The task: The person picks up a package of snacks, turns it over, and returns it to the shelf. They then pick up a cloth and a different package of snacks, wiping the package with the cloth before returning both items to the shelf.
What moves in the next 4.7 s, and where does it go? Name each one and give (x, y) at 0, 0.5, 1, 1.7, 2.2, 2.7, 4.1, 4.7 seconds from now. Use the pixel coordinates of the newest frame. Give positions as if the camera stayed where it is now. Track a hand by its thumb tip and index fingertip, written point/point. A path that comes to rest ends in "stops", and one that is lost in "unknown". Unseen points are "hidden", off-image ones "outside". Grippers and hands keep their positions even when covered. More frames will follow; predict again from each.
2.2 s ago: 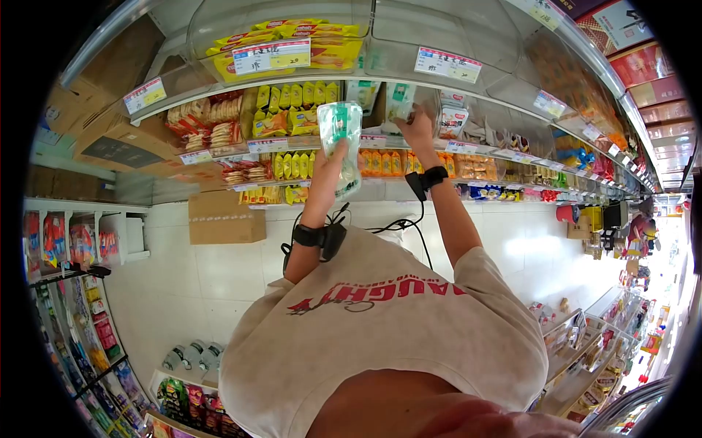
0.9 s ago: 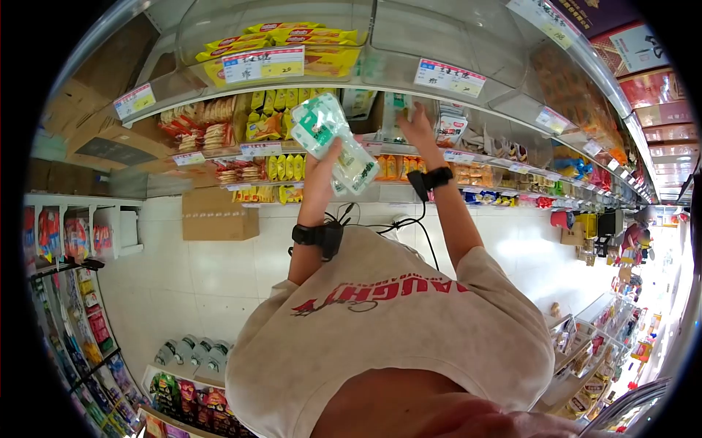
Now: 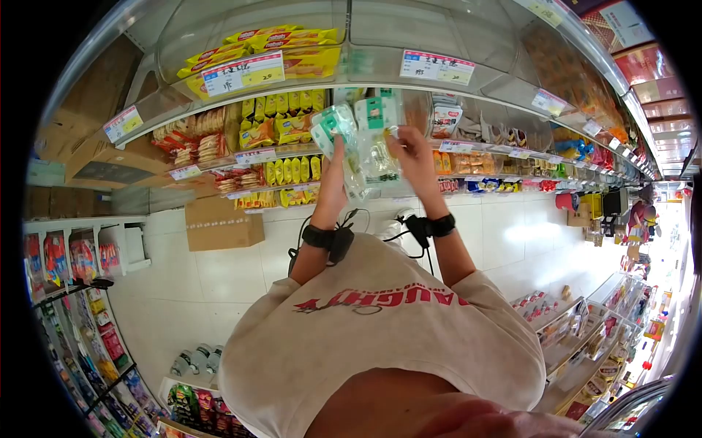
stack of green-and-white snack packets: (338, 145) (351, 143) (315, 158) (346, 146) (338, 134) (326, 138) (340, 144) (316, 152)
green-and-white snack packet: hidden (386, 108) (384, 105) (372, 174) hidden hidden hidden hidden
left hand: (345, 142)/(352, 137) (358, 139)/(358, 131) (319, 149)/(321, 144) (364, 147)/(360, 138) (357, 141)/(354, 126) (350, 151)/(344, 139) (360, 152)/(355, 142) (333, 154)/(322, 143)
right hand: (391, 140)/(396, 132) (392, 113)/(403, 100) (388, 111)/(395, 107) (379, 152)/(379, 143) (365, 148)/(362, 142) (356, 154)/(356, 153) (370, 146)/(368, 132) (382, 114)/(398, 97)

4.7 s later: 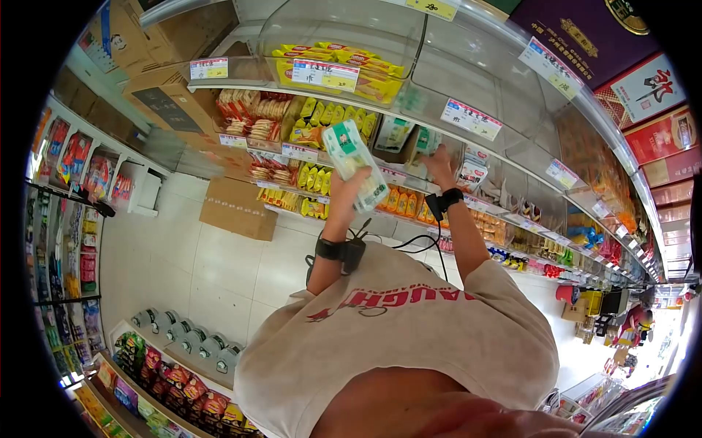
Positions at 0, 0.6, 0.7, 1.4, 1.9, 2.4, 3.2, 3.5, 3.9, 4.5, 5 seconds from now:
stack of green-and-white snack packets: (354, 163) (389, 162) (401, 165) (370, 166) (353, 172) (364, 164) (393, 168) (374, 175) (347, 177) (365, 154) (390, 141)
green-and-white snack packet: (422, 147) (413, 165) hidden hidden hidden hidden hidden hidden hidden hidden hidden
green-and-white snack packet: hidden hidden hidden (423, 150) (428, 153) (394, 160) hidden hidden hidden hidden hidden
left hand: (368, 169)/(362, 158) (404, 168)/(403, 163) (410, 167)/(410, 161) (380, 172)/(377, 160) (360, 176)/(361, 166) (376, 168)/(380, 158) (406, 172)/(398, 159) (374, 164)/(376, 164) (339, 167)/(347, 162) (379, 174)/(370, 151) (391, 162)/(388, 132)
right hand: (418, 156)/(436, 146) (421, 168)/(427, 156) (414, 171)/(418, 158) (425, 153)/(436, 151) (432, 150)/(441, 146) (405, 178)/(408, 166) (398, 192)/(405, 178) (416, 172)/(417, 169) (413, 143)/(417, 141) (383, 195)/(387, 181) (396, 169)/(405, 157)

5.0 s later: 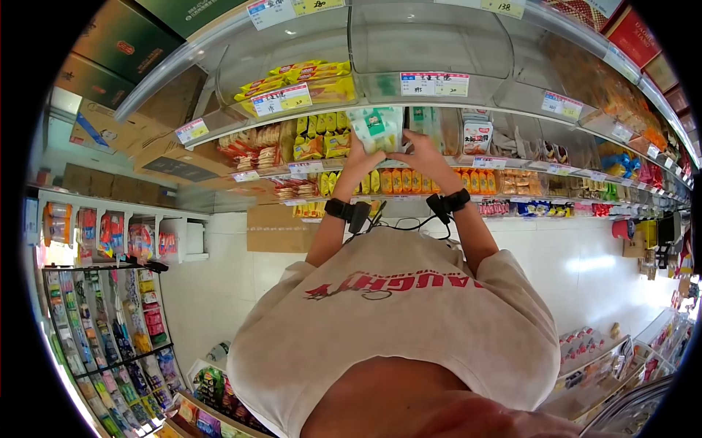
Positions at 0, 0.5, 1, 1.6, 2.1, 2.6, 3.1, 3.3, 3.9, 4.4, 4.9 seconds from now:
stack of green-and-white snack packets: (377, 130) (387, 124) (386, 123) (385, 125) (391, 125) (393, 123) (385, 124) stops
left hand: (385, 150)/(373, 123) (390, 140)/(387, 119) (383, 133)/(365, 108) (374, 132)/(359, 117) (399, 124)/(387, 94) (395, 123)/(382, 98) (403, 145)/(391, 140) (410, 154)/(390, 137) (408, 170)/(393, 140) stops
right hand: (391, 156)/(397, 140) (397, 136)/(405, 118) (399, 132)/(404, 109) (402, 126)/(407, 108) (432, 144)/(433, 134) (448, 154)/(447, 147) (434, 145)/(434, 135) (425, 131)/(430, 122) (419, 138)/(426, 124) (414, 146)/(424, 133) (425, 144)/(431, 128)

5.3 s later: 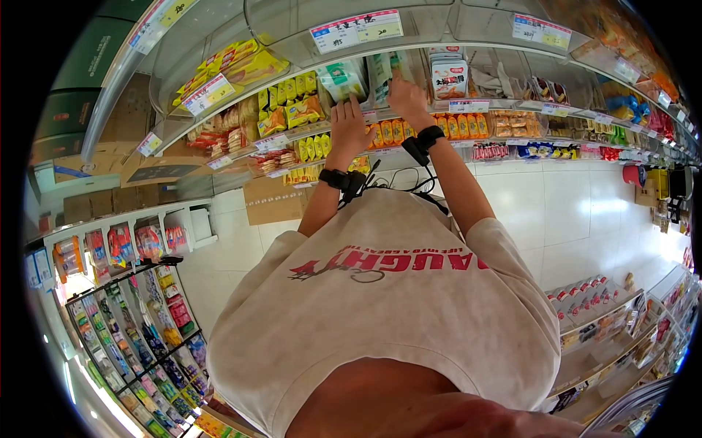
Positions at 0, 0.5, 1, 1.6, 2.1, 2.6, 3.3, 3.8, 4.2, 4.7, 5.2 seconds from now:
small bunch of green-and-white snack packets: (388, 73) (389, 73) (387, 77) (383, 101) (385, 99) (435, 101) (529, 133) (523, 135) (425, 135) (363, 141) (346, 127)
green-and-white snack packet: hidden hidden hidden (350, 89) (357, 104) (351, 128) (415, 121) (450, 139) (411, 142) hidden hidden
left hand: (374, 127)/(352, 96) (374, 126)/(353, 96) (374, 124)/(352, 96) (364, 97)/(379, 95) (363, 110)/(369, 116) (337, 111)/(356, 117) (413, 109)/(419, 113) (450, 129)/(447, 127) (428, 153)/(422, 146) (370, 141)/(370, 135) (330, 146)/(326, 129)
right hand: (393, 91)/(396, 79) (386, 91)/(392, 79) (398, 76)/(402, 63) (400, 134)/(400, 102) (390, 117)/(392, 110) (420, 114)/(418, 109) (530, 127)/(510, 122) (531, 130)/(512, 127) (451, 141)/(446, 128) (373, 164)/(374, 134) (340, 149)/(344, 125)

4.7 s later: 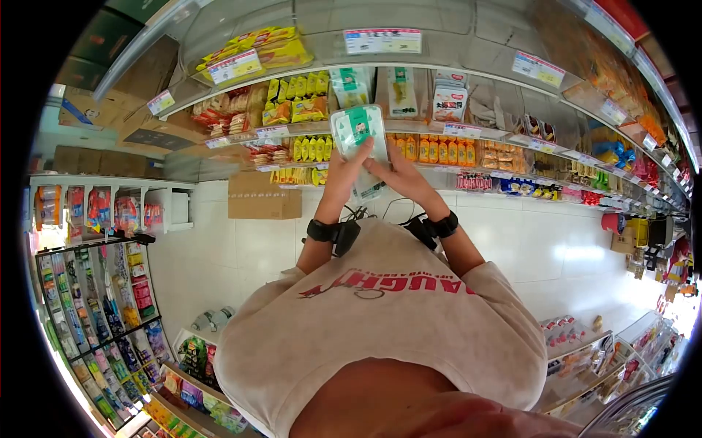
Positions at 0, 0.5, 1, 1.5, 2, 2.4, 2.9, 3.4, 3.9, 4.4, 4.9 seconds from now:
small bunch of green-and-white snack packets: (361, 145) (343, 128) (350, 100) (351, 93) (351, 92) (355, 88) stops
green-and-white snack packet: (401, 92) (401, 92) (401, 92) (401, 92) (401, 92) (401, 92) (401, 92) (391, 95) (399, 97) (354, 105) (344, 97)
left hand: (371, 141)/(370, 137) (333, 140)/(332, 124) (332, 101)/(335, 83) (336, 94)/(325, 80) (353, 91)/(340, 70) (358, 91)/(348, 59) (354, 96)/(354, 62) (352, 94)/(353, 62) (352, 84)/(341, 61) (333, 95)/(327, 86) (337, 117)/(332, 101)
right hand: (369, 163)/(374, 139) (341, 146)/(348, 125) (357, 110)/(352, 82) (367, 99)/(371, 87) (358, 99)/(372, 71) (376, 83)/(385, 67) (387, 93)/(393, 91) (389, 92)/(393, 91) (396, 108)/(398, 90) (373, 110)/(360, 93) (363, 101)/(366, 99)

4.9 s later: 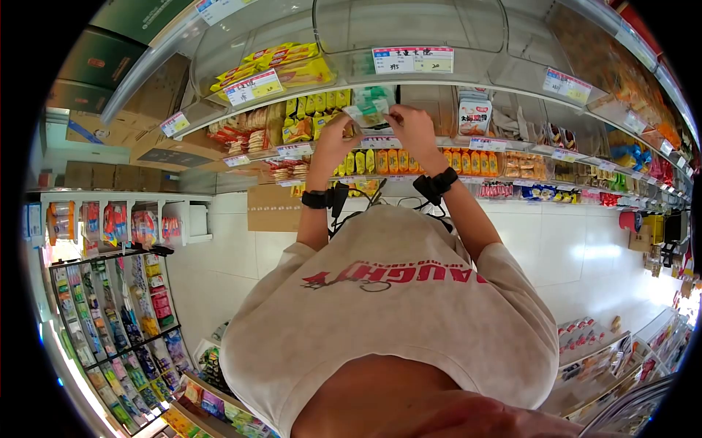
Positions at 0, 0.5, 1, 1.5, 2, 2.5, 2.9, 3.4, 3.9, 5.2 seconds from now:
green-and-white snack packet: (369, 114) (375, 110) (373, 105) (378, 103) (381, 107) (379, 109) (376, 106) (377, 106) hidden (376, 104)
left hand: (362, 135)/(356, 118) (365, 118)/(358, 117) (379, 116)/(360, 88) (392, 114)/(381, 80) (382, 83)/(370, 72) (383, 74)/(374, 66) (387, 75)/(372, 59) (381, 79)/(370, 70) (388, 131)/(385, 93) (410, 125)/(386, 98)
right hand: (388, 118)/(392, 116) (390, 117)/(396, 114) (381, 112)/(391, 95) (391, 92)/(393, 79) (396, 78)/(392, 76) (396, 75)/(396, 68) (394, 69)/(395, 61) (388, 67)/(385, 58) (377, 112)/(381, 92) (514, 122)/(516, 112)

